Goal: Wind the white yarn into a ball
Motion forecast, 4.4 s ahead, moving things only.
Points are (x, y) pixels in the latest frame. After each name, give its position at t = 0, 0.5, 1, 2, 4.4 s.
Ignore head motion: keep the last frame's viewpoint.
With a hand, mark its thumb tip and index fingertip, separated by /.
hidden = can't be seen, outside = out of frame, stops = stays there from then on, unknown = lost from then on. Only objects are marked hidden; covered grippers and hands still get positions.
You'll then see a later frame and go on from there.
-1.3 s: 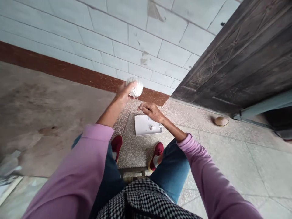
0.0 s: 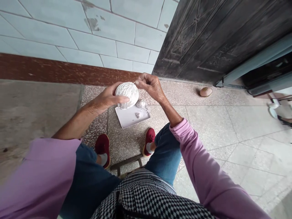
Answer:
large white yarn ball: (127, 95) (122, 87) (123, 95) (122, 96) hidden
left hand: (132, 100)/(130, 89) (120, 83)/(127, 80) (132, 97)/(125, 87) (128, 96)/(124, 88) unknown
right hand: (127, 77)/(139, 85) (122, 77)/(135, 87) (131, 93)/(129, 93) (131, 88)/(131, 93) (207, 89)/(204, 93)

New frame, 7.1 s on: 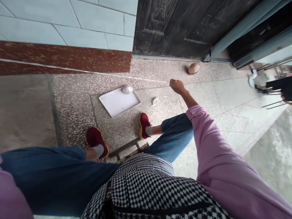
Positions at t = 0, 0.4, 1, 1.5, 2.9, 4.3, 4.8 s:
large white yarn ball: hidden hidden (33, 26) (54, 47) (55, 51) (56, 58) (58, 58)
right hand: (171, 84)/(169, 86) (161, 82)/(160, 84) (77, 54)/(70, 60) (81, 73)/(94, 88) (87, 87)/(99, 94) (80, 61)/(100, 80) (82, 74)/(101, 88)

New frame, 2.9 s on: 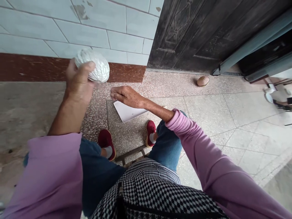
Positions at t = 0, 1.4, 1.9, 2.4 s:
large white yarn ball: (93, 66) (96, 71) (94, 71) (92, 71)
left hand: (99, 66)/(91, 59) (101, 67)/(106, 63) unknown
right hand: (109, 93)/(117, 99) (108, 73)/(119, 88) (107, 82)/(120, 95) (110, 79)/(123, 91)

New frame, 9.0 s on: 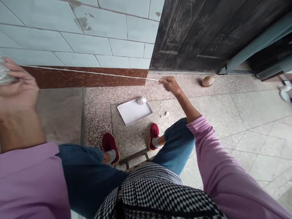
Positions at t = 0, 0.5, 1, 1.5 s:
large white yarn ball: (5, 72) (95, 67) (94, 67) (106, 75)
left hand: (12, 53)/(13, 64) (50, 43)/(99, 59) (64, 42)/(96, 60) (115, 74)/(102, 70)
right hand: (157, 79)/(160, 85) (128, 76)/(128, 81) (117, 83)/(124, 91) (103, 109)/(116, 106)

